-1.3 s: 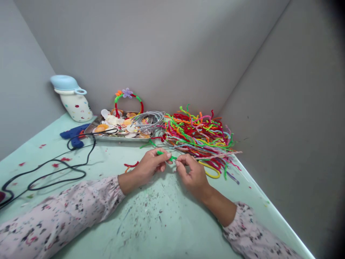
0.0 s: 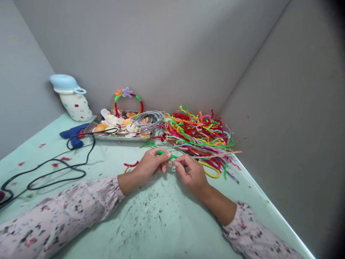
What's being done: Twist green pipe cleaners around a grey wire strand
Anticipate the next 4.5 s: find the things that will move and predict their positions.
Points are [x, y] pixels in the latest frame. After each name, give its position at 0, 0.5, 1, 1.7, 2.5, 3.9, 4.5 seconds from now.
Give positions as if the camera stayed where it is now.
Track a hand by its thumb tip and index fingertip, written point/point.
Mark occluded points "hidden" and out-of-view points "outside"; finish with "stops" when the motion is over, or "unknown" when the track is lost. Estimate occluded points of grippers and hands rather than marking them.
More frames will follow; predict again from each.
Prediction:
left hand: [173, 155]/[169, 157] [172, 156]/[168, 153] [173, 156]/[169, 156] [175, 161]/[171, 163] [175, 160]/[171, 161] [173, 157]/[170, 158] [172, 154]/[170, 162]
right hand: [177, 163]/[177, 166] [176, 164]/[175, 166] [176, 162]/[171, 159] [181, 154]/[181, 158] [183, 153]/[183, 159] [175, 161]/[177, 164] [175, 162]/[176, 162]

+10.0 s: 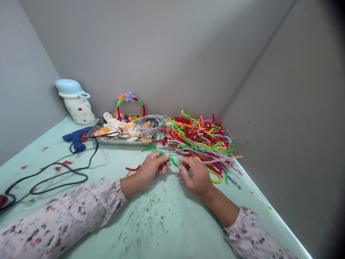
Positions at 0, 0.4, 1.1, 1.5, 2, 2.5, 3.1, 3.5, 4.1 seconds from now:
left hand: [171, 155]/[168, 161] [171, 155]/[169, 160] [173, 157]/[170, 159] [173, 158]/[170, 159] [173, 158]/[169, 158] [173, 160]/[169, 157] [174, 160]/[171, 159] [174, 159]/[173, 163] [174, 160]/[173, 170]

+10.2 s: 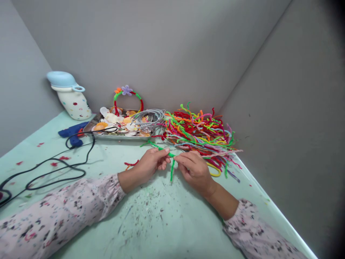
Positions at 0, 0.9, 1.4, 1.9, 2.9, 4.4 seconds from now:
right hand: [181, 163]/[172, 160] [179, 162]/[177, 163] [178, 162]/[176, 164] [177, 161]/[177, 166] [176, 164]/[176, 164] [178, 161]/[175, 159]

